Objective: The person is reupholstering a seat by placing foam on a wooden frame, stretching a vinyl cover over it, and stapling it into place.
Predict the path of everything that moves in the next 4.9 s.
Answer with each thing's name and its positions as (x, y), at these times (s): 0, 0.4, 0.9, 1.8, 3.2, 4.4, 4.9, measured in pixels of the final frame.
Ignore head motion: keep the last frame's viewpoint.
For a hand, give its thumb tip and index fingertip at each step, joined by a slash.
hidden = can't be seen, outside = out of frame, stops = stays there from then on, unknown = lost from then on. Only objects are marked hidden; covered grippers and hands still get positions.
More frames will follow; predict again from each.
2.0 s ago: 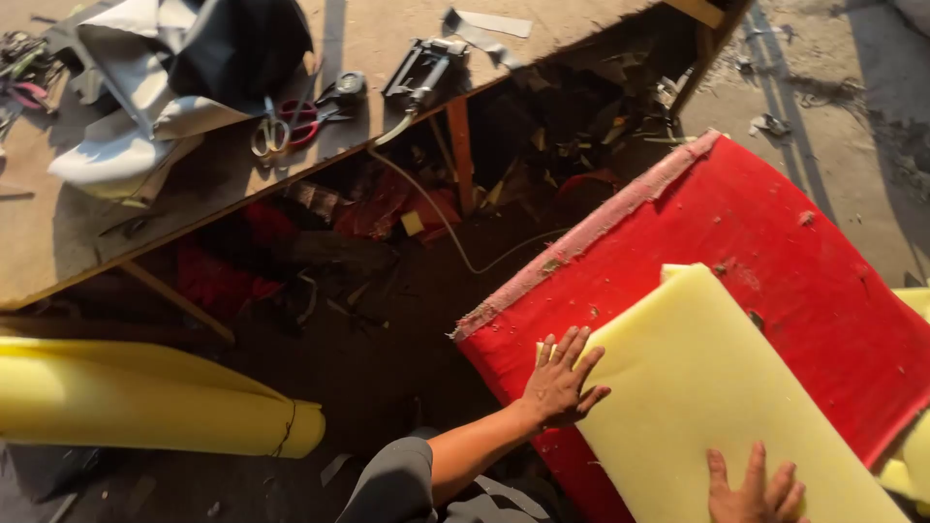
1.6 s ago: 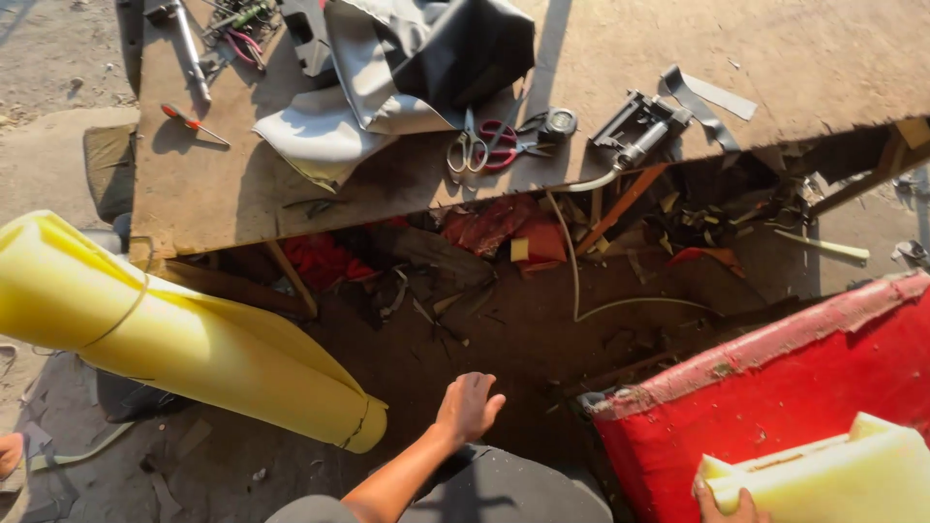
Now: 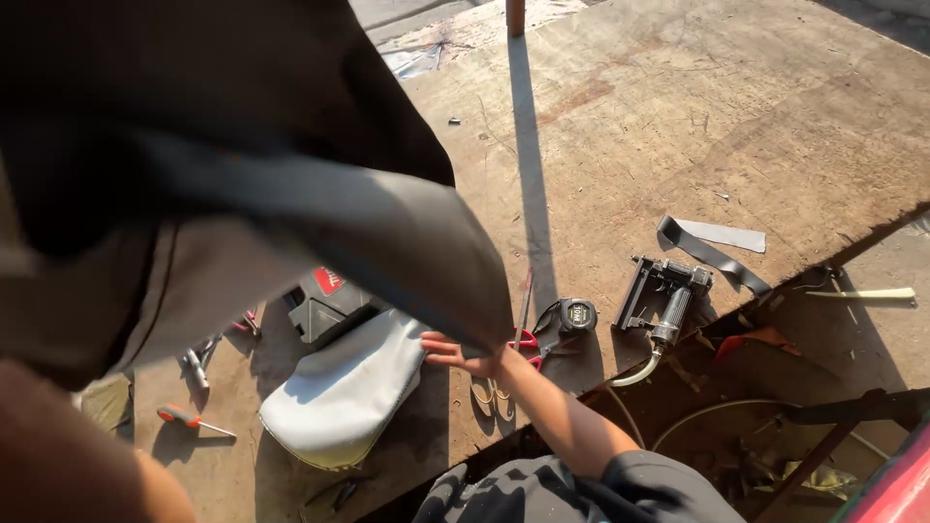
black and grey vinyl seat cover: hidden (252, 381) (351, 408) (489, 464) outside outside outside
right hand: (472, 305)/(438, 318) (499, 298)/(454, 297) (693, 412)/(714, 388) outside/(525, 486) outside unknown

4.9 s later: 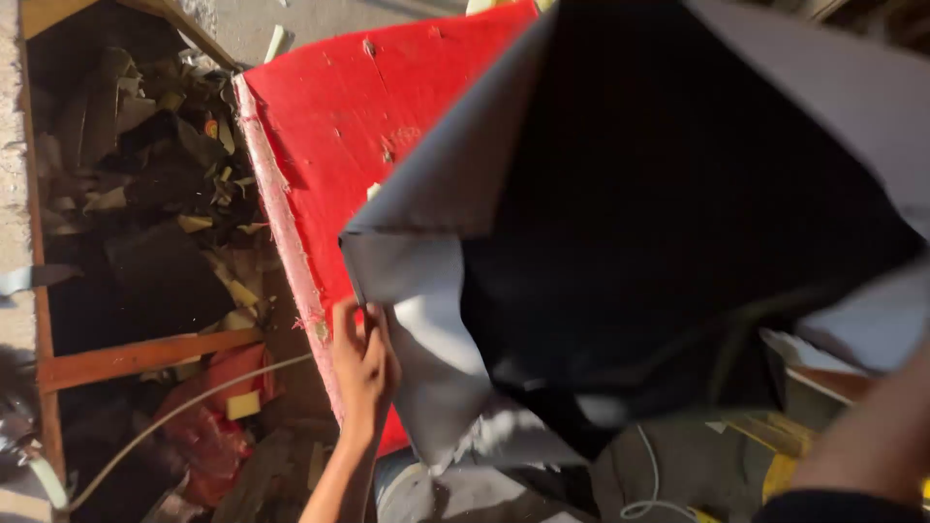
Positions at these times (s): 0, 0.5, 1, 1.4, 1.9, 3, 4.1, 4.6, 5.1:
black and grey vinyl seat cover: (639, 240) (555, 256) (553, 262) (552, 257) (577, 210) (545, 211) (589, 212) (577, 219) (558, 229)
left hand: (370, 315)/(375, 325) (381, 293)/(380, 303) (394, 298)/(392, 307) (393, 303)/(393, 315) (409, 283)/(393, 289) (726, 520)/outside (422, 297)/(413, 305) (418, 291)/(415, 308) (410, 286)/(398, 296)
right hand: (814, 196)/(812, 199) (713, 212)/(711, 219) (698, 206)/(720, 233) (693, 195)/(679, 220) (727, 114)/(701, 131) (670, 152)/(661, 170) (721, 144)/(726, 151) (697, 154)/(706, 164) (691, 168)/(697, 176)

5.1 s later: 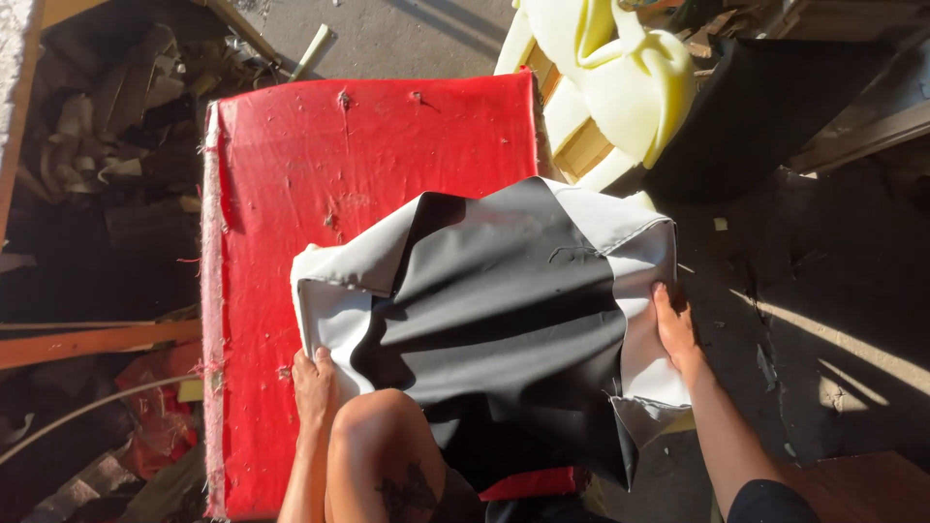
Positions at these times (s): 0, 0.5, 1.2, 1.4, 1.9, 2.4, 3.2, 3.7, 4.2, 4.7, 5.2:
black and grey vinyl seat cover: (494, 320) (509, 304) (593, 317) (601, 322) (515, 320) (523, 342) (511, 323) (510, 312) (544, 315) (595, 324) (581, 329)
yellow foam-padded seat panel: (684, 412) (684, 412) (674, 309) (664, 312) (667, 224) (667, 224) (667, 224) (667, 224) (667, 224) (684, 297) (666, 315)
left hand: (319, 347)/(313, 350) (325, 349)/(316, 357) (673, 246)/(662, 228) (638, 242)/(639, 205) (305, 354)/(294, 358) (296, 369)/(307, 375) (324, 364)/(316, 366) (305, 376)/(287, 385) (441, 223)/(448, 216) (644, 230)/(640, 221) (647, 240)/(651, 229)
right hand: (662, 288)/(677, 292) (658, 284)/(670, 297) (690, 417)/(694, 403) (697, 411)/(689, 398) (691, 335)/(685, 330) (712, 341)/(707, 341) (658, 309)/(676, 311) (674, 301)/(674, 291) (675, 323)/(683, 313) (701, 412)/(705, 388) (663, 422)/(690, 391)

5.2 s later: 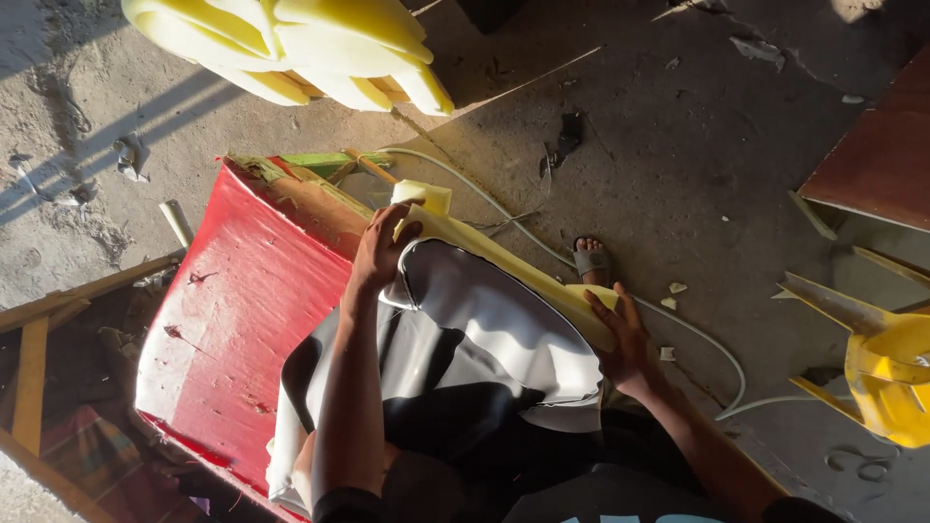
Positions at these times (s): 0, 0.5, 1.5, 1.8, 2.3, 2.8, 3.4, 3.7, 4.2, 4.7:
black and grey vinyl seat cover: (429, 370) (430, 369) (420, 373) (410, 385) (414, 380) (403, 392) (410, 387) (409, 377) (400, 396) (419, 378)
yellow foam-padded seat panel: (501, 261) (499, 260) (413, 199) (413, 199) (413, 199) (413, 199) (413, 199) (413, 199) (463, 236) (502, 262)
left hand: (416, 228)/(412, 211) (400, 223)/(391, 222) (404, 218)/(383, 217) (332, 299)/(307, 286) (327, 511)/(340, 504) (326, 514)/(339, 511) (327, 522)/(334, 518) (326, 512)/(333, 511) (386, 306)/(329, 262) (417, 242)/(397, 213)
right hand: (584, 344)/(585, 295) (574, 328)/(580, 299) (489, 268)/(473, 244) (489, 251)/(481, 230) (485, 236)/(495, 226) (470, 245)/(486, 252) (476, 226)/(483, 228) (492, 228)/(500, 224) (491, 297)/(520, 255) (560, 337)/(580, 295)

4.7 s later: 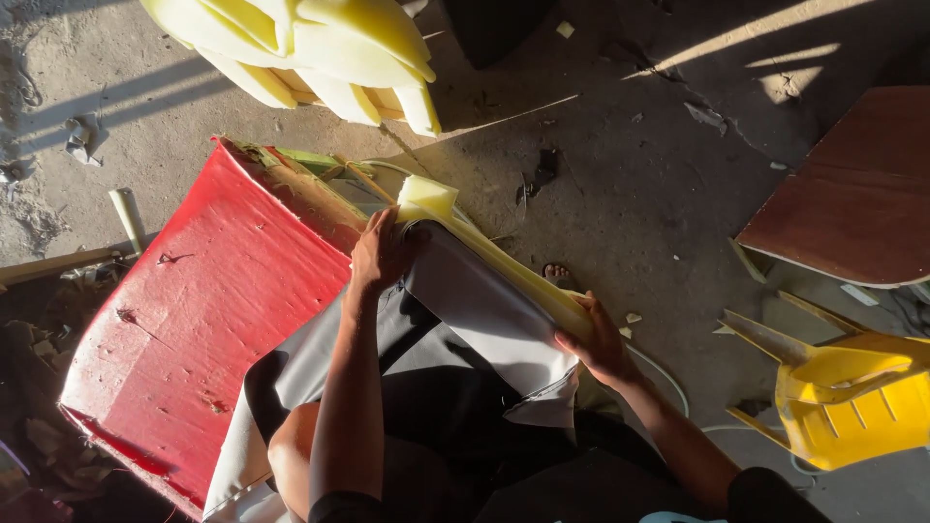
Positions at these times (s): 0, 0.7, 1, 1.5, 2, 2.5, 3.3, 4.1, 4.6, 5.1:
black and grey vinyl seat cover: (414, 370) (421, 368) (417, 368) (420, 366) (390, 378) (381, 367) (416, 354) (406, 350) (399, 346) (419, 347)
yellow foam-padded seat panel: (501, 264) (502, 254) (503, 251) (511, 248) (570, 366) (570, 366) (570, 366) (570, 366) (570, 366) (579, 310)
left hand: (425, 236)/(406, 208) (411, 227)/(400, 219) (419, 225)/(405, 196) (422, 219)/(409, 204) (427, 227)/(415, 223) (412, 242)/(403, 227) (438, 190)/(442, 200) (428, 177)/(431, 215) (524, 338)/(529, 287) (567, 361)/(557, 303)
right hand: (552, 337)/(571, 301) (556, 334)/(578, 330) (565, 328)/(587, 309) (571, 326)/(586, 285) (439, 265)/(444, 245) (460, 213)/(484, 220) (483, 211)/(498, 237) (465, 207)/(472, 208) (550, 244)/(539, 251) (575, 322)/(571, 311)

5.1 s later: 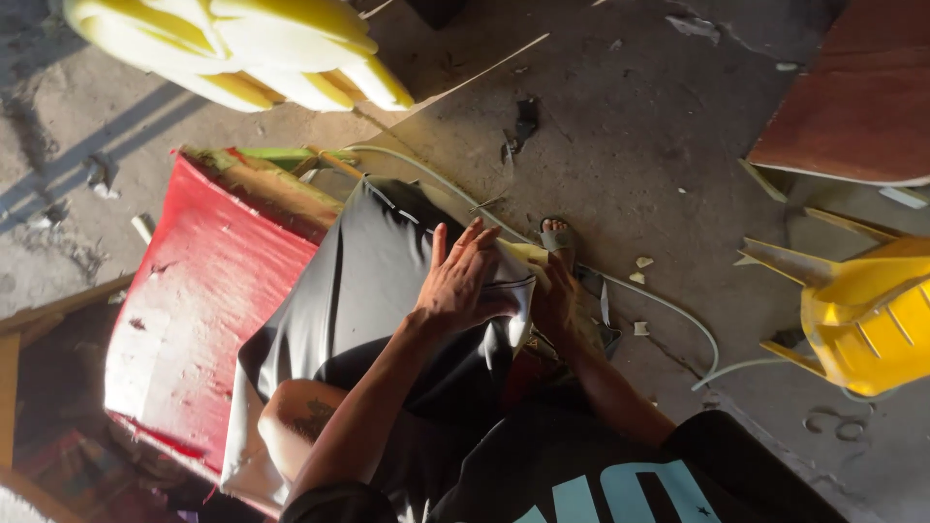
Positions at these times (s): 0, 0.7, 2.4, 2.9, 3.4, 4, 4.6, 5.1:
black and grey vinyl seat cover: (371, 320) (352, 334) hidden hidden (365, 364) (363, 387) (345, 394) (203, 415)
yellow foam-padded seat panel: (530, 261) (535, 266) hidden hidden hidden (392, 511) (376, 520) outside
left hand: (517, 314)/(500, 257) (526, 280)/(514, 247) unknown
right hand: (532, 274)/(529, 264) (476, 323)/(511, 309) unknown

